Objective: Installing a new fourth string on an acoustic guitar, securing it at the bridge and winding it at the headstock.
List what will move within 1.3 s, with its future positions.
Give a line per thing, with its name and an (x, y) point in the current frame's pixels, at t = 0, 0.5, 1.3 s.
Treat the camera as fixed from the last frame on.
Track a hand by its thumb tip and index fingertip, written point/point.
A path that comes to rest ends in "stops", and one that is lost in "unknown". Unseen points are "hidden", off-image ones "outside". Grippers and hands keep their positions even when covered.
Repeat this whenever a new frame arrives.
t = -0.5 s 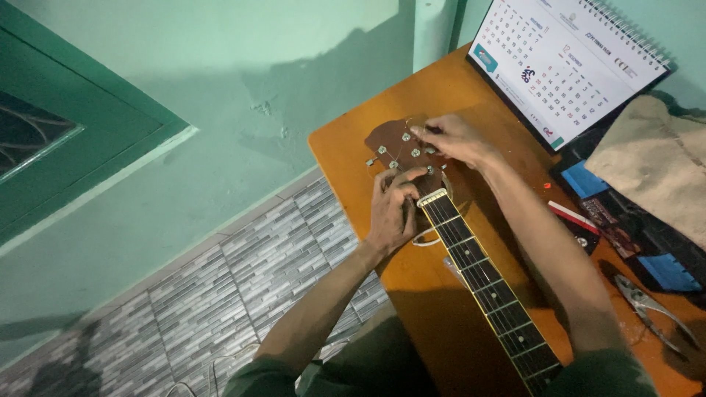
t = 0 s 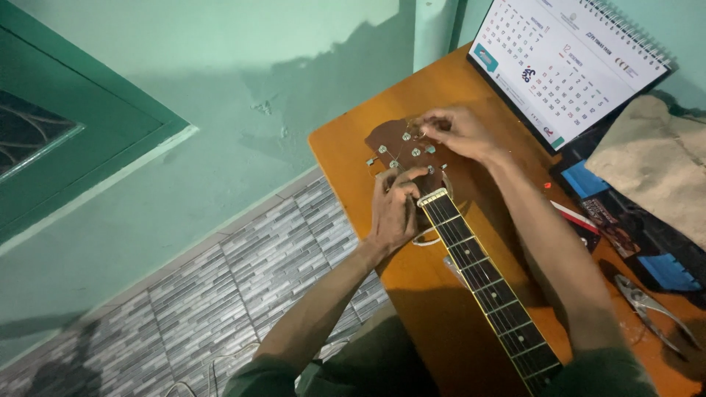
right hand: (420, 137)/(420, 134) (418, 142)/(422, 132) (466, 221)/(467, 209)

